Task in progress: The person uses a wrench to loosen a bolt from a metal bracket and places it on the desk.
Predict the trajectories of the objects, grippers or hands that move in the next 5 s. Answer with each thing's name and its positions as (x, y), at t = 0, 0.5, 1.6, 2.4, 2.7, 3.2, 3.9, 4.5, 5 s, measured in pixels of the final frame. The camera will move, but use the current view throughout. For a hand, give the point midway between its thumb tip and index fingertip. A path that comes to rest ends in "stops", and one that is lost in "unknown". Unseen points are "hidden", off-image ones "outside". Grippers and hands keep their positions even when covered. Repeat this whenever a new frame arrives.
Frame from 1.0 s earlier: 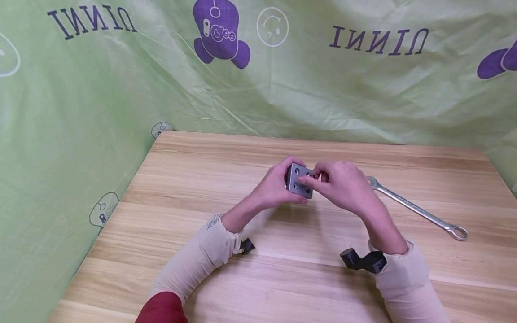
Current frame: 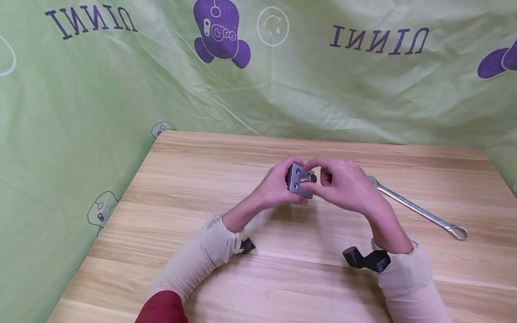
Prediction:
right hand: (305, 181) (314, 185) (313, 182) (312, 185) (312, 186) (309, 182) (311, 176) (315, 184) (311, 183)

